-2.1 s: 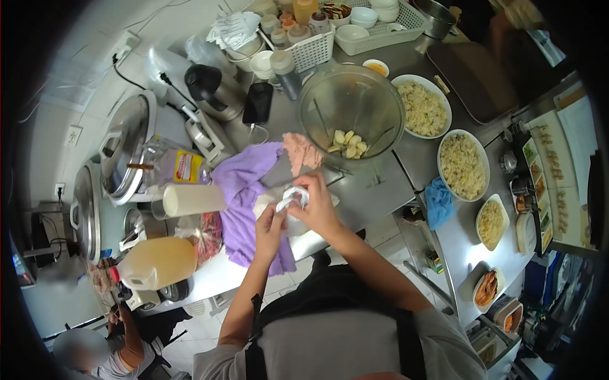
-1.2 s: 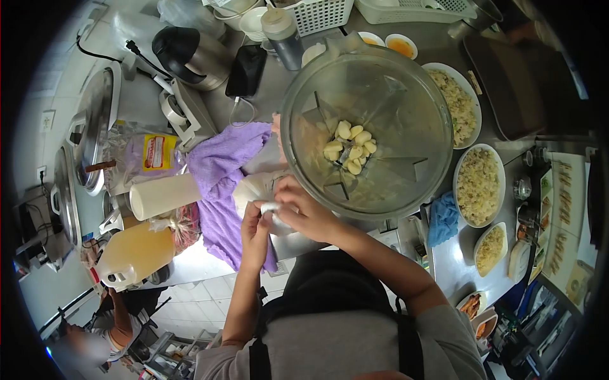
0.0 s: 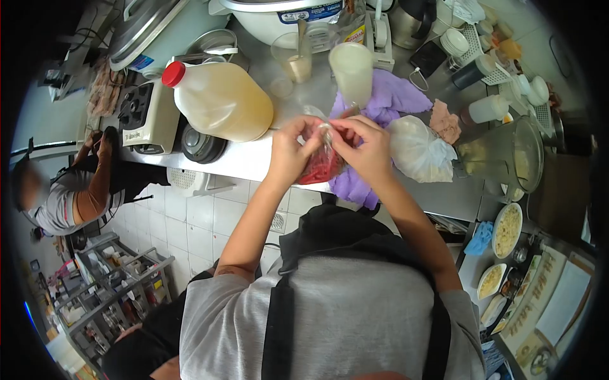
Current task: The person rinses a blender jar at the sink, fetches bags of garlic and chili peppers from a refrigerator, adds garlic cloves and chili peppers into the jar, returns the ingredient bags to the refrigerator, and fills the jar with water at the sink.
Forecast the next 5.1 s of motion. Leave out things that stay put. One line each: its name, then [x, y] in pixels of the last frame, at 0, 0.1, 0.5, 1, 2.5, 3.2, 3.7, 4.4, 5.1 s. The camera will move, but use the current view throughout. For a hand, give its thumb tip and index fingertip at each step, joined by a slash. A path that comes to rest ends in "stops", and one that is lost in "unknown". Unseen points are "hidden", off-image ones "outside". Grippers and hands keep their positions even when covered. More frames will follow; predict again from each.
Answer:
clear bag of red chili peppers: [320, 160] [330, 163] [359, 170] [360, 168] [362, 172] [349, 161] [366, 160] [372, 174] [350, 157]
tall translucent squeeze bottle: [352, 74] [352, 74] [352, 74] [331, 120] [378, 53] [371, 64] stops
left hand: [321, 130]/[317, 127] [334, 142]/[331, 141] [357, 162]/[360, 154] [310, 146]/[307, 118] [363, 52]/[398, 47] [361, 157]/[360, 150] [381, 149]/[383, 139] [464, 165]/[460, 173] [356, 142]/[361, 138]
right hand: [333, 138]/[336, 126] [343, 149]/[348, 141] [371, 166]/[377, 153] [371, 165]/[378, 156] [377, 157]/[385, 157] [375, 146]/[381, 140] [398, 146]/[384, 139] [388, 177]/[398, 171] [370, 141]/[377, 135]

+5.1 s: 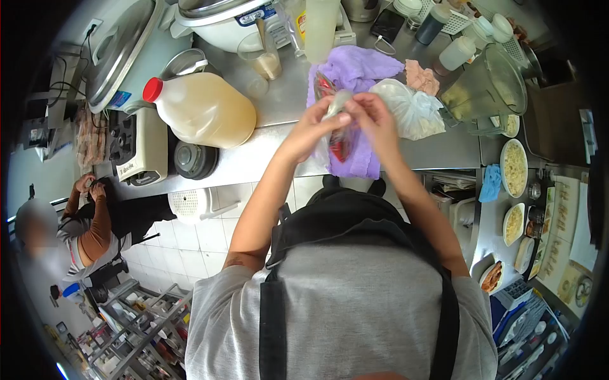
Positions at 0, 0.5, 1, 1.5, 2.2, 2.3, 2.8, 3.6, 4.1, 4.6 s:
clear bag of red chili peppers: [338, 129] [356, 131] [343, 131] [351, 139] [346, 143] [350, 145] [351, 132] [341, 138] [360, 131] [360, 131]
purple towel: [350, 90] [350, 90] [350, 90] [329, 80] stops
left hand: [337, 106]/[341, 103] [356, 108]/[356, 107] [351, 175]/[348, 164] [320, 109]/[328, 111] [319, 108]/[331, 110] [315, 127]/[320, 123] [342, 143]/[343, 108] [333, 139]/[331, 134] [353, 119]/[349, 113] [340, 104]/[339, 101]
right hand: [351, 105]/[356, 98] [360, 119]/[357, 111] [349, 114]/[353, 105] [375, 125]/[372, 116] [385, 146]/[377, 131] [392, 145]/[386, 127] [356, 148]/[367, 113] [353, 138]/[339, 120] [362, 133]/[352, 125] [359, 117]/[359, 126]

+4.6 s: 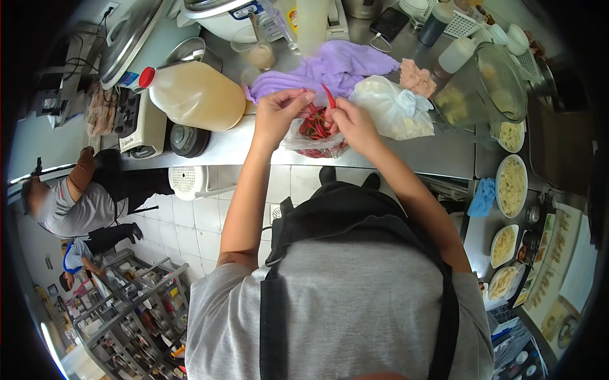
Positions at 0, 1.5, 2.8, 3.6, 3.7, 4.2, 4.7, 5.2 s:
red chili pepper: hidden hidden [322, 105] [470, 73] hidden hidden hidden hidden
left hand: [307, 96]/[309, 93] [313, 128]/[315, 118] [319, 115]/[321, 110] [467, 82]/[473, 64] [514, 86]/[524, 58] [413, 209]/[417, 206] [383, 163]/[377, 159] [394, 179]/[390, 179]
right hand: [330, 110]/[331, 119] [404, 120]/[406, 139] [326, 118]/[323, 119] [414, 151]/[412, 160] [422, 171]/[421, 181] [423, 238]/[419, 242] [403, 211]/[401, 213] [403, 210]/[398, 210]

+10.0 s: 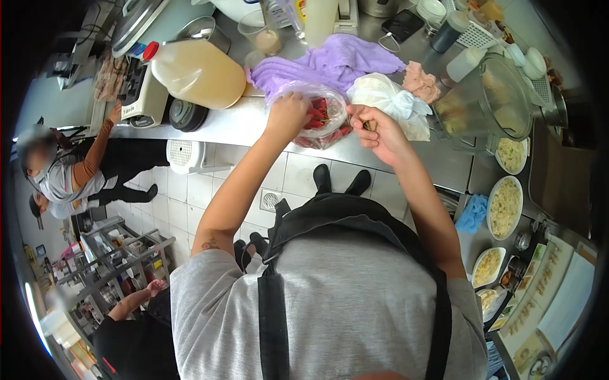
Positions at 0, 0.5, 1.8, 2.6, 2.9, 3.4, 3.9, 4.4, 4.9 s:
red chili pepper: hidden hidden hidden [308, 101] [310, 89] hidden hidden hidden hidden
red chili pepper: hidden hidden hidden hidden hidden hidden hidden [306, 88] [311, 104]
bunch of green chili stems: [367, 124] [353, 109] [342, 129] hidden hidden hidden [349, 127] [362, 131] [376, 136]
left hand: [310, 114]/[307, 108] [309, 107]/[311, 98] [319, 118]/[321, 104] [308, 109]/[310, 99] [314, 91]/[318, 84] [305, 94]/[308, 88] [309, 110]/[300, 105] [309, 98]/[302, 97] [334, 102]/[327, 93]
right hand: [362, 109]/[348, 113] [330, 108]/[328, 107] [336, 117]/[317, 114] [326, 112]/[323, 112] [316, 111]/[314, 110] [335, 106]/[333, 109] [350, 115]/[350, 119] [326, 104]/[321, 118] [342, 99]/[337, 104]

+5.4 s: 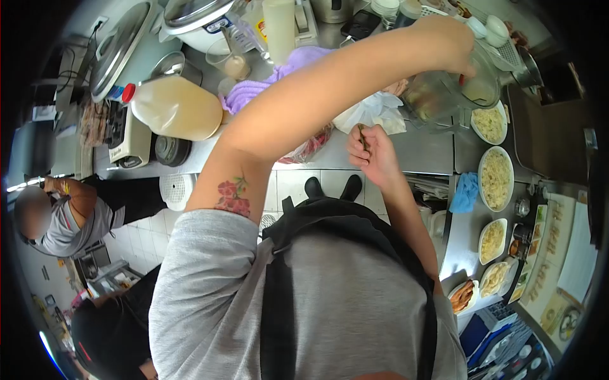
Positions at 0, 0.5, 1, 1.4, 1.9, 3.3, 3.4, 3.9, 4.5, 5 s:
red chili pepper: hidden hidden hidden [288, 125] [288, 107] hidden hidden hidden hidden hidden
red chili pepper: hidden hidden hidden hidden hidden [321, 105] [350, 75] hidden hidden hidden
bunch of green chili stems: [364, 139] [349, 141] hidden hidden hidden hidden hidden [368, 139] hidden hidden
left hand: [473, 63]/[460, 50] [272, 140]/[271, 133] [281, 136]/[275, 126] [282, 134]/[273, 131] [287, 115]/[293, 125] [310, 113]/[317, 99] [341, 88]/[349, 72] [377, 53]/[384, 38] [290, 138]/[287, 130] [274, 129]/[266, 132]
right hand: [365, 130]/[363, 141] [337, 116]/[347, 132] [296, 130]/[293, 128] [298, 127]/[295, 121] [292, 128]/[291, 130] [315, 113]/[309, 117] [331, 116]/[326, 123] [364, 121]/[368, 136] [304, 129]/[293, 129] [306, 129]/[301, 124]

